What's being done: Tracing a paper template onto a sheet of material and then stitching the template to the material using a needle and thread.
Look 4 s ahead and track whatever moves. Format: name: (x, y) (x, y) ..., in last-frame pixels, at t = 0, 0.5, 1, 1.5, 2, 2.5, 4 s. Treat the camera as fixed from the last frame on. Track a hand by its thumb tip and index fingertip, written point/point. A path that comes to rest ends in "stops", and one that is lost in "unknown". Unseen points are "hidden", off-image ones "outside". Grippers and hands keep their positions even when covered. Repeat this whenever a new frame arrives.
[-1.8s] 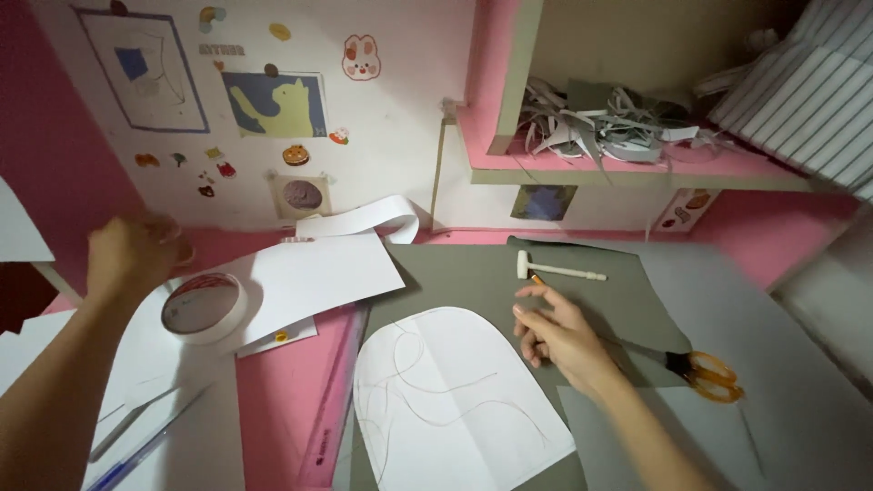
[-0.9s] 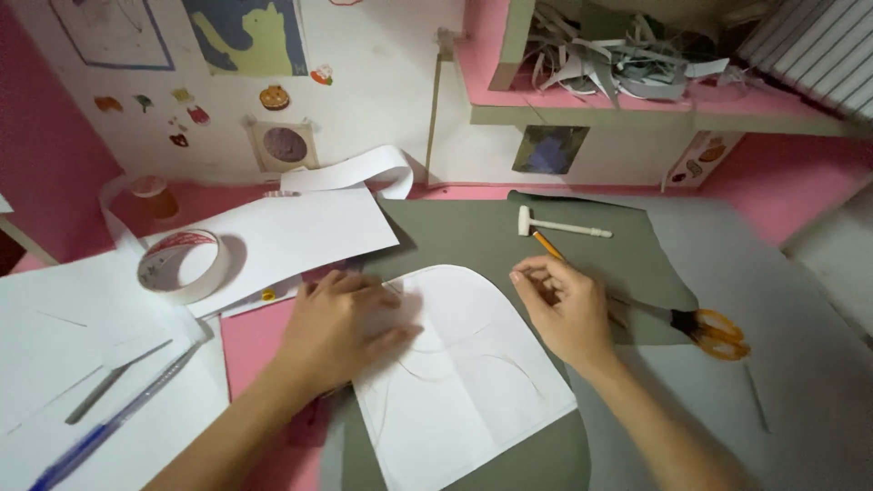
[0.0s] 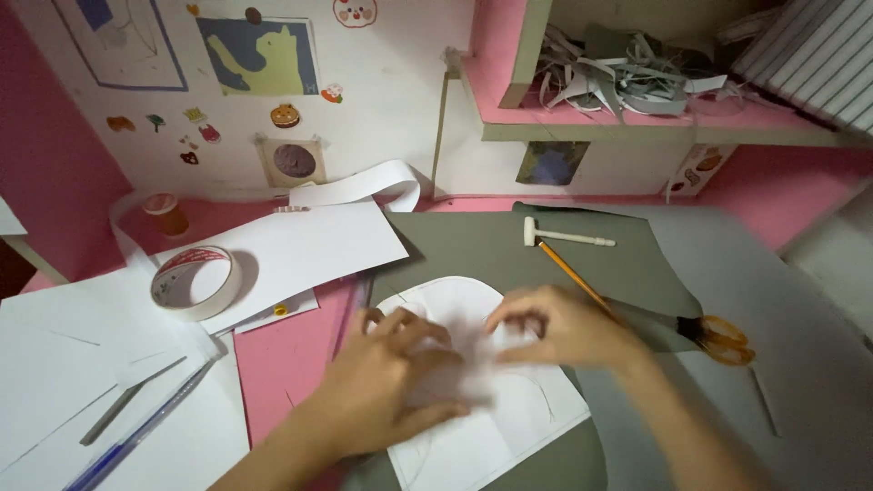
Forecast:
thin brown thread: (491, 357) (451, 304) (442, 304) (444, 341) (435, 346) (428, 341) (440, 393)
left hand: (470, 416)/(463, 367) (443, 349)/(432, 306) (434, 334)/(439, 308) (440, 350)/(443, 343) (435, 354)/(433, 348) (416, 322)/(420, 318) (427, 351)/(429, 325)
right hand: (494, 362)/(485, 339) (481, 289)/(488, 303) (489, 288)/(499, 302) (491, 286)/(510, 274) (442, 338)/(429, 319) (457, 325)/(448, 320) (442, 341)/(429, 342)

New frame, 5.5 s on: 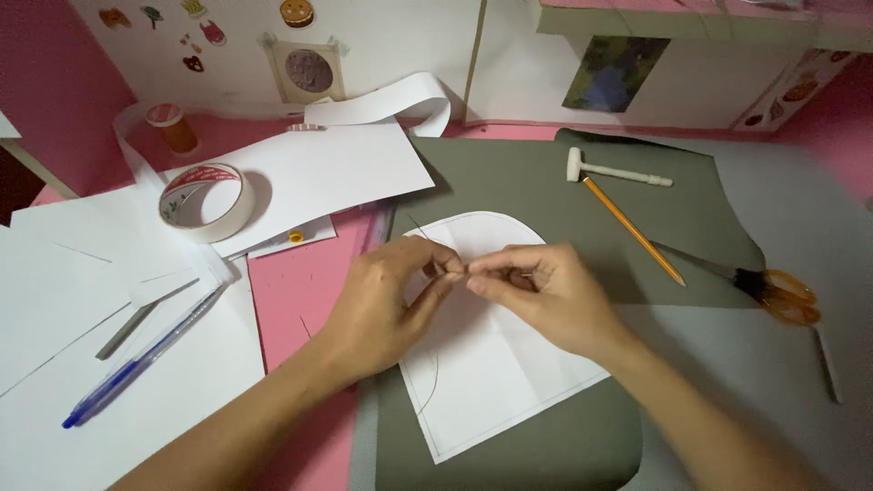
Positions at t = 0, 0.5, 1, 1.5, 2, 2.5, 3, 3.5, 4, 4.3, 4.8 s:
thin brown thread: (465, 293) (471, 294) (470, 302) (467, 302) (469, 302) (466, 301) (458, 317) (476, 335) (477, 319) (474, 308) (467, 318)
left hand: (456, 276)/(459, 276) (459, 284)/(473, 274) (459, 289)/(472, 266) (448, 265)/(462, 253) (460, 274)/(468, 265) (453, 261)/(465, 261) (488, 301)/(489, 308) (487, 310)/(491, 312) (481, 296)/(481, 288) (474, 281)/(481, 260) (460, 263)/(466, 254)
right hand: (472, 286)/(461, 267) (479, 280)/(468, 280) (481, 281)/(467, 281) (482, 272)/(469, 267) (483, 276)/(468, 270) (480, 276)/(466, 273) (460, 284)/(448, 283) (470, 275)/(454, 278) (479, 259)/(466, 258) (478, 264)/(468, 262) (475, 269)/(461, 266)

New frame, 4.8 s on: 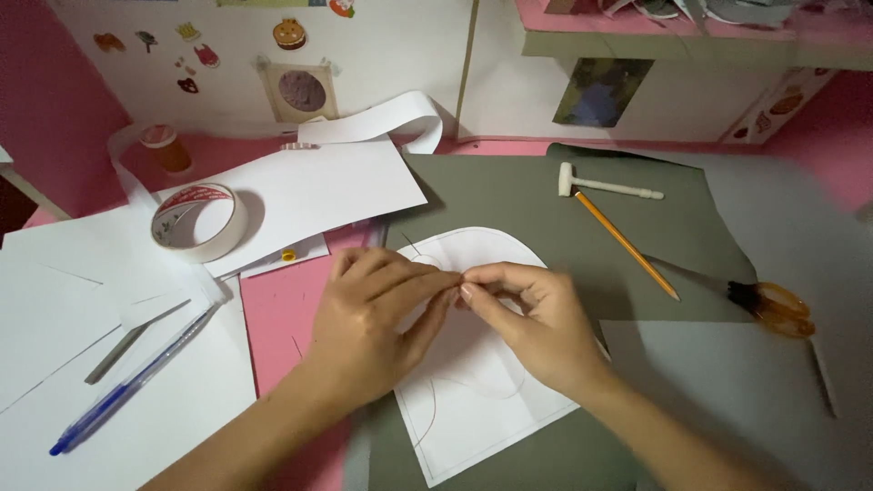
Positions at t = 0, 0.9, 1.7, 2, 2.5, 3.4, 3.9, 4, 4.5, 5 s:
thin brown thread: (460, 341) (459, 372) (461, 369) (461, 377) (461, 378) (464, 376) (457, 358) (432, 365) (449, 364) (429, 356)
left hand: (452, 286)/(457, 277) (443, 285)/(450, 285) (440, 287)/(450, 283) (441, 288)/(451, 287) (454, 299)/(459, 287) (427, 287)/(443, 271) (422, 284)/(426, 278) (388, 250)/(394, 245) (445, 302)/(440, 297) (379, 250)/(386, 255)
right hand: (468, 291)/(453, 287) (471, 298)/(454, 298) (465, 298)/(451, 293) (463, 297)/(452, 294) (466, 300)/(449, 301) (471, 291)/(461, 296) (467, 302)/(455, 310) (475, 296)/(460, 301) (469, 298)/(451, 305) (491, 279)/(482, 289)

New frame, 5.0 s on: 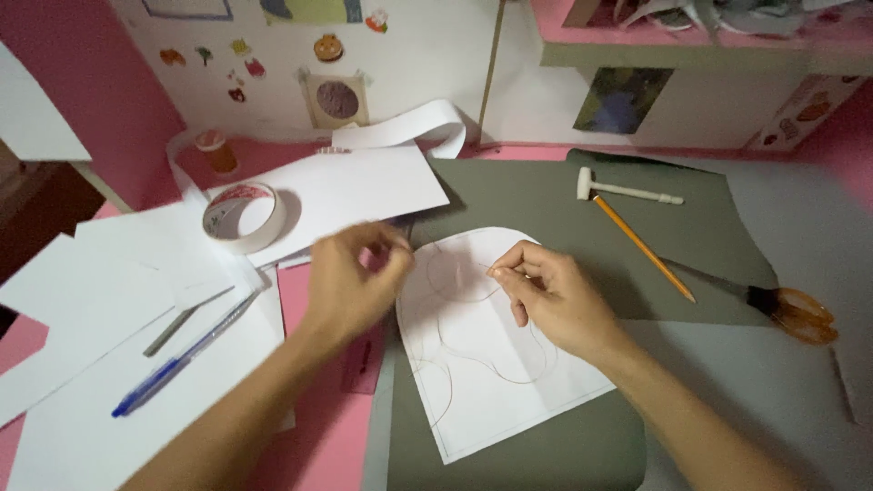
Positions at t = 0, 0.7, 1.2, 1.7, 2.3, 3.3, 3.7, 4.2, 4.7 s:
thin brown thread: (447, 344) (471, 357) (482, 346) (484, 345) (466, 341) (483, 351) stops
left hand: (403, 244)/(409, 249) (452, 275)/(455, 271) (455, 268)/(457, 259) (466, 289)/(467, 287) (424, 250)/(417, 251) (465, 284)/(465, 282) (468, 276)/(470, 278) (467, 284)/(470, 285) (478, 298)/(486, 292)
right hand: (507, 274)/(498, 283) (491, 285)/(483, 292) (521, 265)/(505, 264) (500, 283)/(488, 290) (507, 279)/(502, 285) (500, 267)/(482, 265) (485, 284)/(468, 279) (488, 283)/(471, 290) (495, 304)/(494, 324)

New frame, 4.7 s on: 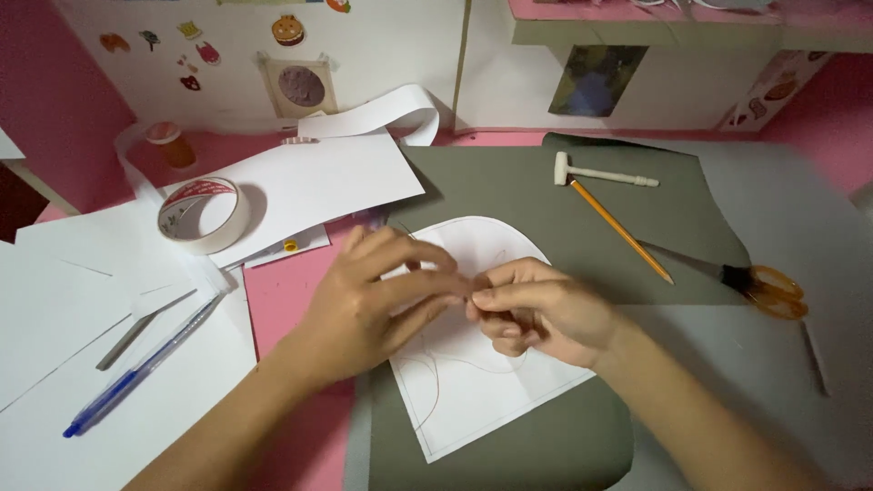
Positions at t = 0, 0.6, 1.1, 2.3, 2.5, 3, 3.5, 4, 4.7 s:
thin brown thread: (464, 355) (464, 343) (458, 347) (465, 326) (463, 328) (459, 328) (450, 301) (451, 334) (457, 332)
left hand: (457, 295)/(466, 289) (450, 281)/(446, 283) (441, 278)/(438, 278) (442, 275)/(448, 272) (451, 281)/(462, 273) (444, 275)/(451, 270) (477, 304)/(480, 257) (463, 311)/(463, 309) (466, 316)/(466, 319)
right hand: (476, 299)/(475, 320) (476, 279)/(459, 279) (481, 267)/(457, 274) (485, 278)/(475, 271) (474, 288)/(464, 281) (473, 282)/(461, 273) (456, 283)/(448, 279) (454, 290)/(445, 291) (455, 293)/(444, 291)

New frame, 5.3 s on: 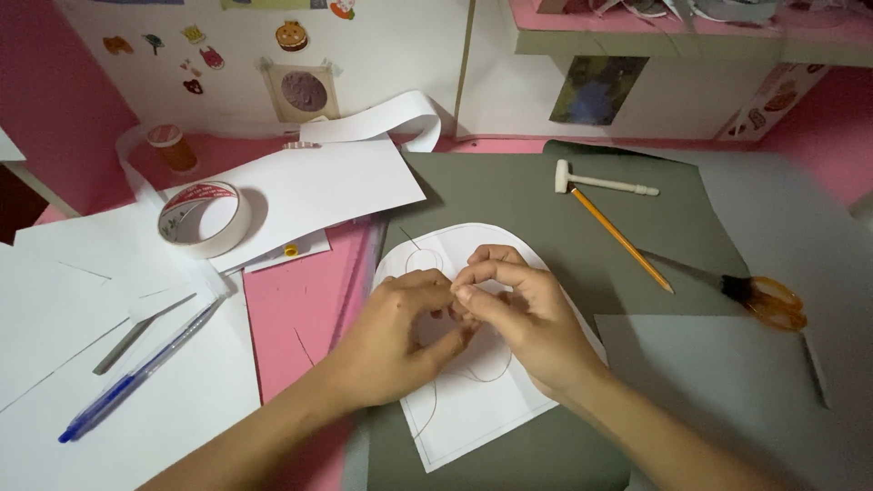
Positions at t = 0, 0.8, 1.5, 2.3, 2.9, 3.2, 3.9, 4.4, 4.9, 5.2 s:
thin brown thread: (461, 348) (454, 317) (455, 347) (463, 347) (456, 346) (456, 350) (458, 352) (454, 336) (465, 327) (457, 349)
left hand: (467, 328)/(469, 331) (450, 312)/(451, 303) (437, 280)/(444, 279) (436, 287)/(443, 266) (435, 284)/(439, 283) (435, 282)/(438, 281) (453, 281)/(458, 269) (424, 265)/(433, 262) (458, 280)/(470, 256) (441, 274)/(457, 275)
right hand: (465, 294)/(455, 297) (471, 278)/(455, 281) (464, 290)/(451, 284) (483, 273)/(469, 275) (471, 284)/(460, 284) (468, 285)/(452, 291) (464, 282)/(452, 275) (463, 273)/(461, 286) (468, 269)/(463, 281) (457, 284)/(450, 292)

